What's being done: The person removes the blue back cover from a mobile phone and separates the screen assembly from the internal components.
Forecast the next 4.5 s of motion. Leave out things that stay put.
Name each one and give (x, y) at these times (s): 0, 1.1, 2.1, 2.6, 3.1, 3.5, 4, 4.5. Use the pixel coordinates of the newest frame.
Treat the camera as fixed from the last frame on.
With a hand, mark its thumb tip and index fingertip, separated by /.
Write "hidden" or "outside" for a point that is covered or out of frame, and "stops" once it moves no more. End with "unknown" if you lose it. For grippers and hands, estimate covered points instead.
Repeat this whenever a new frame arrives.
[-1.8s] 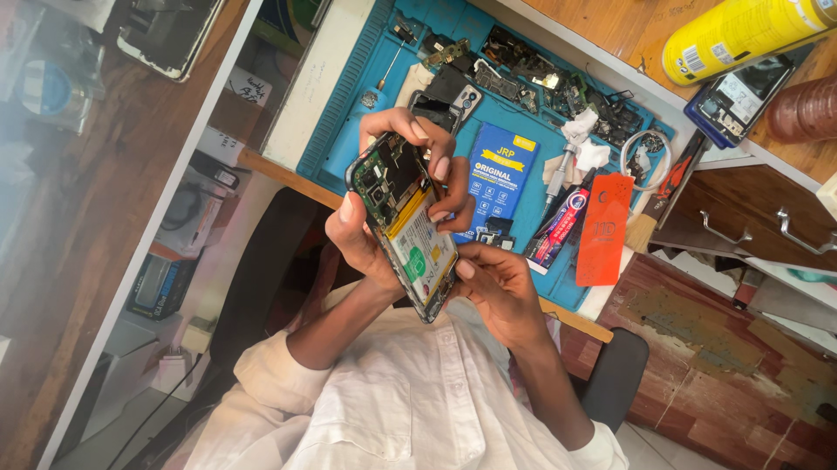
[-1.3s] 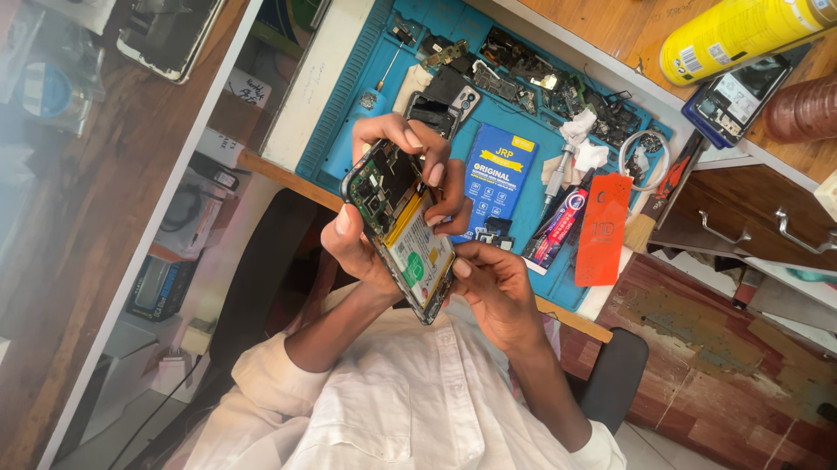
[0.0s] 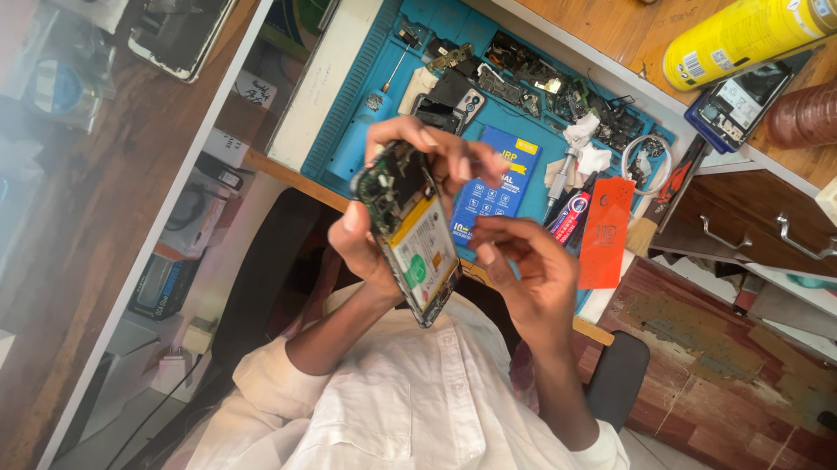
black smartphone with exposed back: (407, 231) (452, 252) (457, 258) (444, 244) (449, 248) (452, 243) (458, 234) (458, 235)
left hand: (355, 211)/(427, 161) (440, 236)/(498, 183) (454, 237)/(510, 188) (424, 205)/(486, 167) (447, 209)/(490, 166) (459, 211)/(488, 157) (501, 204)/(486, 151) (503, 208)/(490, 156)
right hand: (483, 251)/(484, 224) (474, 232)/(482, 218) (479, 240)/(487, 224) (473, 243)/(475, 210) (471, 244)/(478, 214) (465, 268)/(470, 240) (483, 271)/(490, 223) (486, 262)/(494, 222)

